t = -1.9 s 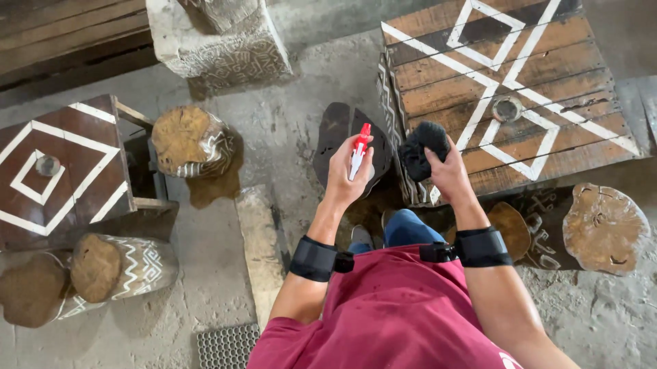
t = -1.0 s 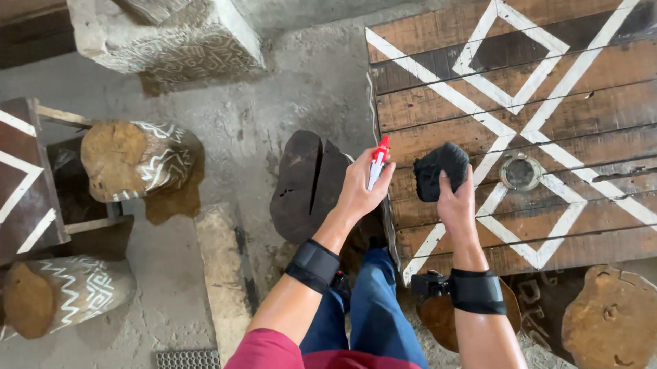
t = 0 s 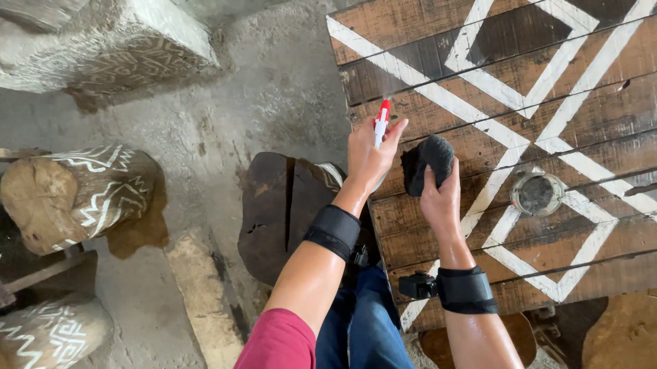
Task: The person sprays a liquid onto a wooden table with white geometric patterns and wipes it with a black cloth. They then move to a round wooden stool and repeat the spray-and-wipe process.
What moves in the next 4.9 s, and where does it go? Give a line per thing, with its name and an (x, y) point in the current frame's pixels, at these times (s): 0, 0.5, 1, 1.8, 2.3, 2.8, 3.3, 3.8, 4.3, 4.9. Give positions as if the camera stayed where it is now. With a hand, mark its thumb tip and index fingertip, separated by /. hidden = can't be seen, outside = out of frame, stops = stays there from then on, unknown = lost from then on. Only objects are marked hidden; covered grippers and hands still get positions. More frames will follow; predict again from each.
white spray bottle with red nozzle: (381, 128) (358, 98) (343, 70) (317, 86) (353, 47) (353, 55) (335, 79) (345, 86) (348, 94) (327, 127)
black cloth: (427, 163) (428, 108) (428, 21) (338, 35) (403, 0) outside (340, 33) (389, 39) (460, 28) (355, 81)
left hand: (404, 123)/(386, 132) (380, 86)/(369, 87) (362, 56)/(351, 54) (336, 70)/(329, 66) (373, 32)/(361, 28) (368, 42)/(362, 35) (345, 66)/(336, 55) (355, 72)/(348, 60) (359, 81)/(349, 69) (337, 116)/(328, 101)
right hand: (428, 166)/(434, 152) (425, 111)/(443, 101) (415, 38)/(439, 14) (332, 70)/(324, 37) (396, 23)/outside (420, 14)/outside (335, 72)/(326, 44) (382, 67)/(383, 34) (440, 47)/(458, 21) (351, 121)/(341, 89)

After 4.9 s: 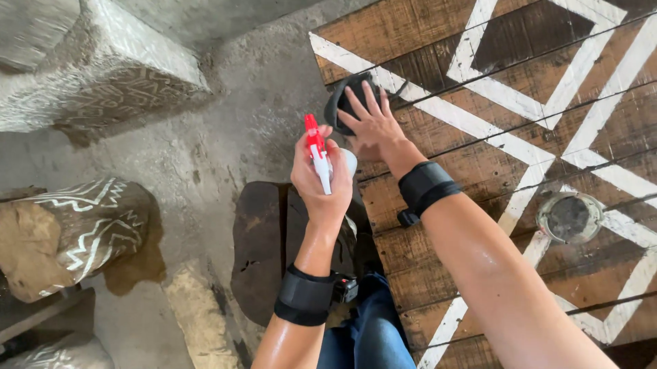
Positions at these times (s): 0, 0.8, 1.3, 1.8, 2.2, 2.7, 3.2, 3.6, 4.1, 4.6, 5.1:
white spray bottle with red nozzle: (320, 158) (337, 161) (351, 181) (331, 216) (346, 212) (381, 191) (360, 240) (339, 269) (374, 259) (400, 267) (358, 293)
black cloth: (352, 99) (368, 101) (453, 98) (364, 151) (374, 137) (480, 101) (425, 147) (367, 191) (416, 166) (493, 147) (434, 172)
left hand: (331, 145)/(320, 129) (348, 150)/(339, 133) (365, 172)/(353, 155) (346, 209)/(334, 191) (358, 205)/(347, 186) (397, 185)/(385, 164) (371, 231)/(361, 214) (349, 260)/(338, 244) (387, 251)/(374, 234) (416, 262)/(404, 241) (372, 288)/(359, 269)
right hand: (351, 143)/(338, 109) (371, 134)/(357, 98) (430, 120)/(446, 91) (359, 188)/(350, 159) (373, 162)/(372, 129) (460, 117)/(483, 92) (405, 173)/(413, 145) (363, 227)/(355, 200) (409, 189)/(415, 158) (474, 163)/(500, 138) (413, 196)/(421, 172)

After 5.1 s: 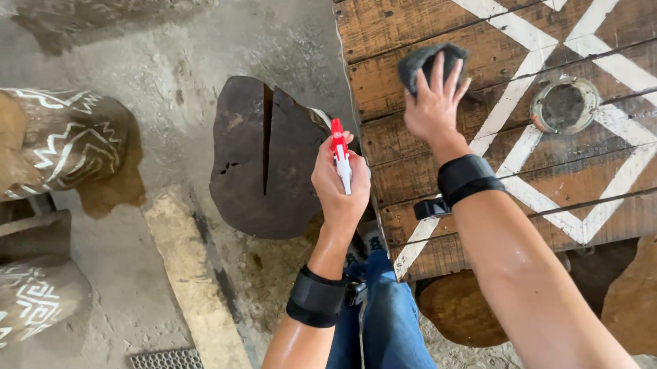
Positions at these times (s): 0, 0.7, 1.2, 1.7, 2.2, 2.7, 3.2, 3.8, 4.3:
white spray bottle with red nozzle: (342, 161) (360, 169) (371, 178) (331, 237) outside outside outside outside outside
black cloth: (431, 66) (387, 115) (479, 103) (376, 156) (335, 265) outside outside outside outside
left hand: (356, 155)/(345, 135) (372, 161)/(364, 143) (383, 172)/(377, 153) (342, 231)/(334, 212) outside/(277, 356) outside outside outside outside
right hand: (407, 93)/(418, 68) (387, 145)/(388, 114) (455, 126)/(478, 101) (379, 189)/(369, 164) (341, 267)/(336, 244) outside outside outside outside

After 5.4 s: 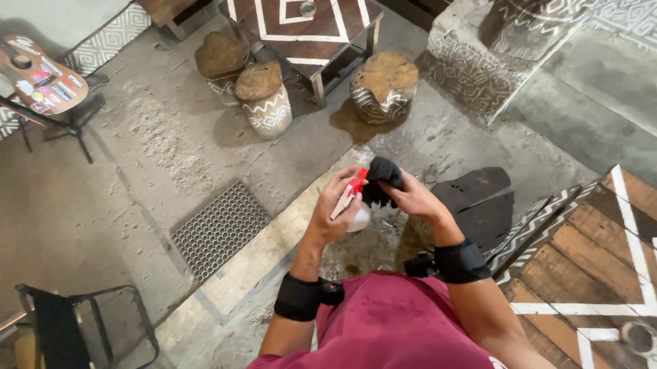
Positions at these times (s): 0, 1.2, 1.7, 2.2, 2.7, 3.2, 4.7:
white spray bottle with red nozzle: (348, 199) (346, 54) (366, 27) outside outside outside outside
black cloth: (382, 180) (417, 67) (430, 34) outside outside outside outside
left hand: (359, 196)/(363, 184) (351, 51)/(357, 41) (372, 24)/(376, 16) outside outside outside outside
right hand: (382, 186)/(376, 178) (414, 71)/(420, 62) (430, 35)/(435, 23) outside outside outside outside

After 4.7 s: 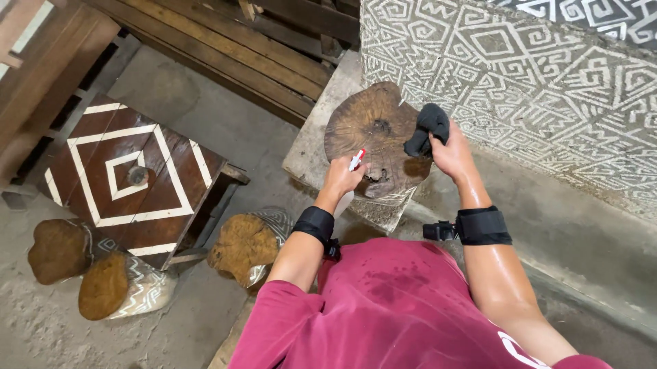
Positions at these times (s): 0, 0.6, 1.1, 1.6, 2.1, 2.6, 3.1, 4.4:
white spray bottle with red nozzle: (353, 167) (321, 138) (331, 127) (333, 122) (338, 108) (336, 109) (336, 106) (330, 109)
black cloth: (427, 129) (414, 131) (381, 145) (384, 130) (381, 137) (387, 120) (389, 113) (378, 91)
left hand: (368, 165)/(357, 166) (338, 136)/(329, 124) (339, 122)/(331, 111) (337, 113)/(336, 106) (343, 99)/(342, 94) (340, 99)/(338, 95) (341, 96)/(341, 90) (333, 103)/(331, 94)
right hand: (431, 133)/(437, 118) (414, 137)/(428, 125) (365, 167)/(377, 142) (383, 138)/(386, 118) (379, 157)/(371, 133) (397, 129)/(388, 109) (390, 134)/(391, 108) (375, 115)/(370, 85)

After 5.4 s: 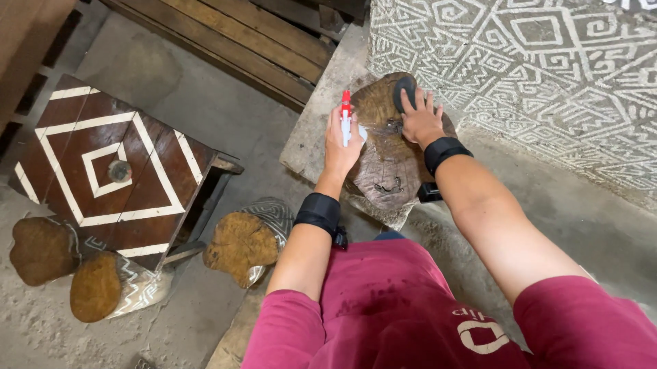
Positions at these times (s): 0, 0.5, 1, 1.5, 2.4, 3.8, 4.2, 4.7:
white spray bottle with red nozzle: (347, 124) (355, 124) (325, 139) (297, 147) (344, 148) (301, 172) (307, 184) (348, 179)
black cloth: (407, 95) (435, 111) (385, 104) (338, 119) (379, 125) (352, 128) (335, 159) (380, 157)
left hand: (353, 116)/(348, 108) (361, 115)/(357, 106) (330, 128)/(327, 122) (302, 138)/(299, 130) (352, 138)/(348, 130) (306, 164)/(302, 155) (314, 177)/(312, 167) (354, 171)/(349, 163)
right hand: (404, 115)/(404, 90) (427, 133)/(433, 107) (378, 123)/(382, 100) (338, 143)/(328, 120) (379, 146)/(375, 122) (347, 152)/(345, 129) (336, 182)/(327, 164) (383, 180)/(373, 158)

